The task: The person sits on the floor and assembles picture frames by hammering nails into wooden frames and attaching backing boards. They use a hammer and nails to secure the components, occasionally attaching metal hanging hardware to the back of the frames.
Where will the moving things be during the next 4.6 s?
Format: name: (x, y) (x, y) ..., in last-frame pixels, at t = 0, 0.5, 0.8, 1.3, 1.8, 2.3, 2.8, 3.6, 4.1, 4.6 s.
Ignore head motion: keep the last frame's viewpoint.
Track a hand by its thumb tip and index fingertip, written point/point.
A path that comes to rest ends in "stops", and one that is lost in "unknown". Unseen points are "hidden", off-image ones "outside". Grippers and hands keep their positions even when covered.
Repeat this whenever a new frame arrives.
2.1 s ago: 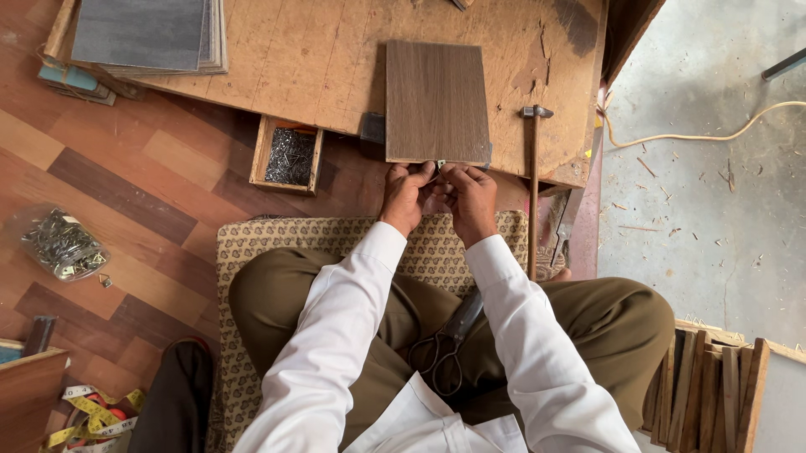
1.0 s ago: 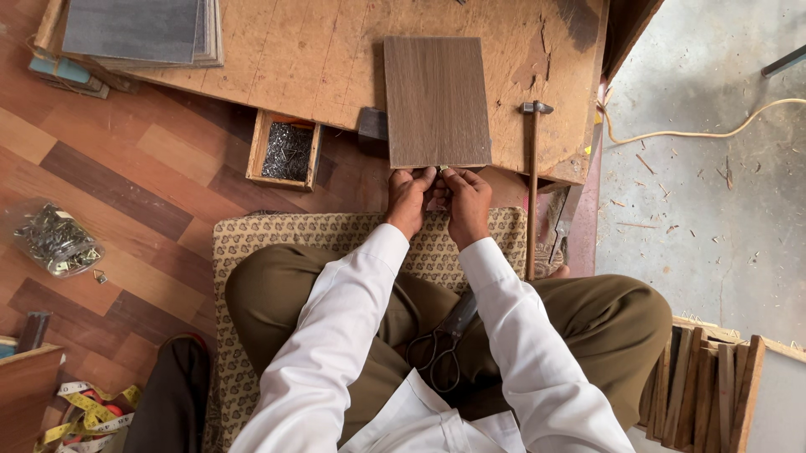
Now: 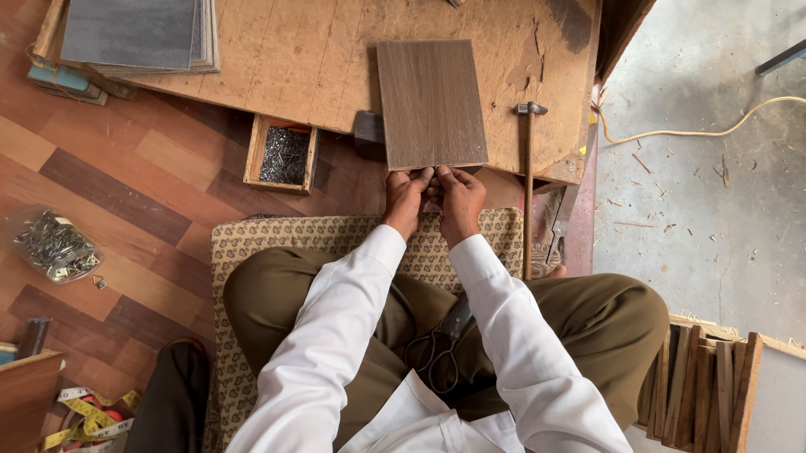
wooden picture frame with brown backing: (432, 104) (425, 81) stops
hammer with wooden handle: (529, 180) (529, 176) (524, 174) (516, 171) (521, 173) (512, 178) (518, 180) (479, 184) (479, 176) (505, 175)
small metal hanger: (435, 169) (426, 144) stops
left hand: (429, 166)/(435, 168) (416, 144)/(413, 157) (374, 136)/(371, 135) (310, 156)/(310, 150) (306, 140)/(304, 143) (347, 120)/(346, 117) (421, 135)/(425, 133) (420, 137)/(426, 137) (422, 135)/(424, 134) (409, 127)/(416, 118)
right hand: (442, 165)/(434, 168) (520, 222)/(533, 213) (512, 225)/(522, 208) (504, 217)/(512, 201) (509, 216)/(517, 201) (502, 219)/(512, 205) (505, 222)/(512, 209) (489, 246)/(491, 239) (488, 250)/(496, 234) (495, 248)/(503, 234)

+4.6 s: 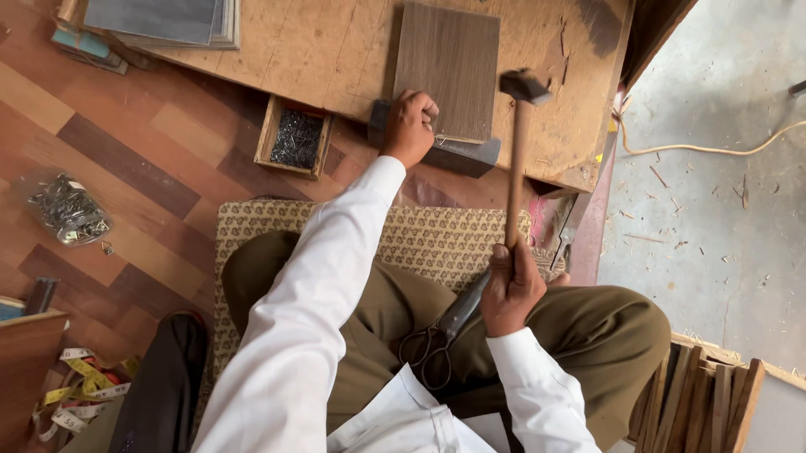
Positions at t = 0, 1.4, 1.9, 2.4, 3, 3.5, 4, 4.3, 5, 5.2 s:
wooden picture frame with brown backing: (447, 73) (469, 56) (512, 131) (448, 68) (432, 72) stops
hammer with wooden handle: (516, 174) (525, 189) (512, 265) (512, 265) (523, 201) (528, 201) (524, 199) (525, 193) (475, 181) (481, 176)
left hand: (424, 118)/(431, 109) (452, 89)/(457, 84) (416, 81)/(422, 80) (302, 142)/(303, 136) (295, 127)/(294, 128) (378, 112)/(383, 95) (425, 120)/(430, 121) (424, 122)/(428, 123) (431, 125)/(432, 124) (432, 125)/(432, 126)
right hand: (500, 246)/(509, 233) (524, 223)/(537, 215) (580, 215)/(549, 203) (485, 127)/(484, 107) (515, 235)/(538, 224) (502, 238)/(518, 223) (500, 236)/(509, 223) (512, 230)/(501, 226) (487, 239)/(496, 222) (489, 240)/(499, 226)

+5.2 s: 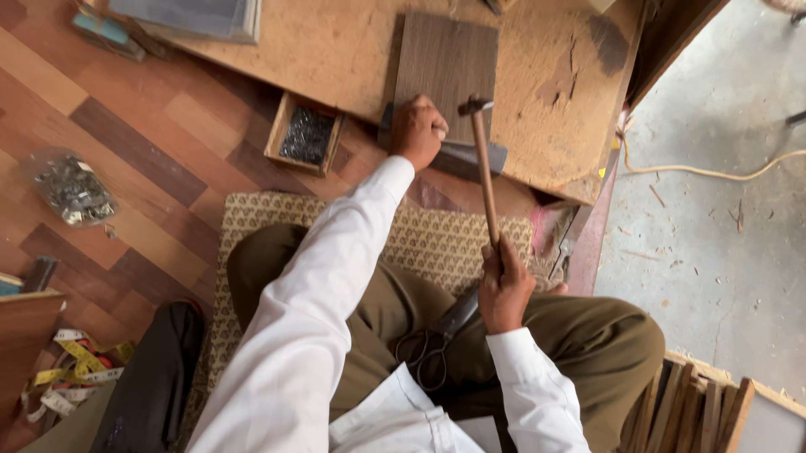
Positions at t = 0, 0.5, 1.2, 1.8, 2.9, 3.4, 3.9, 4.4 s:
wooden picture frame with brown backing: (447, 78) (446, 77) (444, 77) (443, 80) (787, 239) outside outside hidden
hammer with wooden handle: (487, 184) (475, 186) (479, 181) (500, 203) (515, 212) stops
left hand: (441, 132)/(441, 133) (427, 124)/(439, 108) (428, 124)/(439, 105) (413, 124)/(387, 106) (437, 185)/(443, 173) (425, 183)/(426, 176) (465, 261)/(454, 257) (470, 256)/(467, 244)
right hand: (490, 247)/(501, 234) (488, 243)/(494, 227) (486, 243)/(497, 231) (495, 238)/(483, 239) (678, 307)/(695, 294) outside (638, 321)/(653, 301) (544, 230)/(553, 220)

